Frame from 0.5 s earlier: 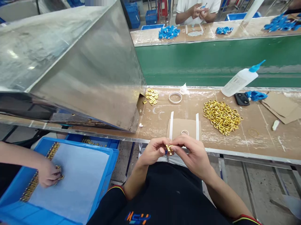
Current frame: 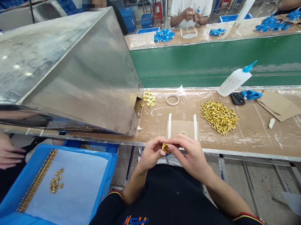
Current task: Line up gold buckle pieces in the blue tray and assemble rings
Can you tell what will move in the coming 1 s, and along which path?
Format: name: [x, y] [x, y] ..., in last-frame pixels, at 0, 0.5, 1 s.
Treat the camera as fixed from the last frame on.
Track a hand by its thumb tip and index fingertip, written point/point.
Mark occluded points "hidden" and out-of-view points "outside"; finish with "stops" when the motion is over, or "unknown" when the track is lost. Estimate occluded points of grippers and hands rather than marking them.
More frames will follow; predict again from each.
gold buckle piece with ring: [165, 148] [163, 148] [162, 154]
left hand: [165, 153]/[169, 148] [160, 152]/[165, 147] [162, 157]/[163, 151]
right hand: [169, 145]/[164, 145] [165, 147]/[162, 146] [164, 151]/[161, 155]

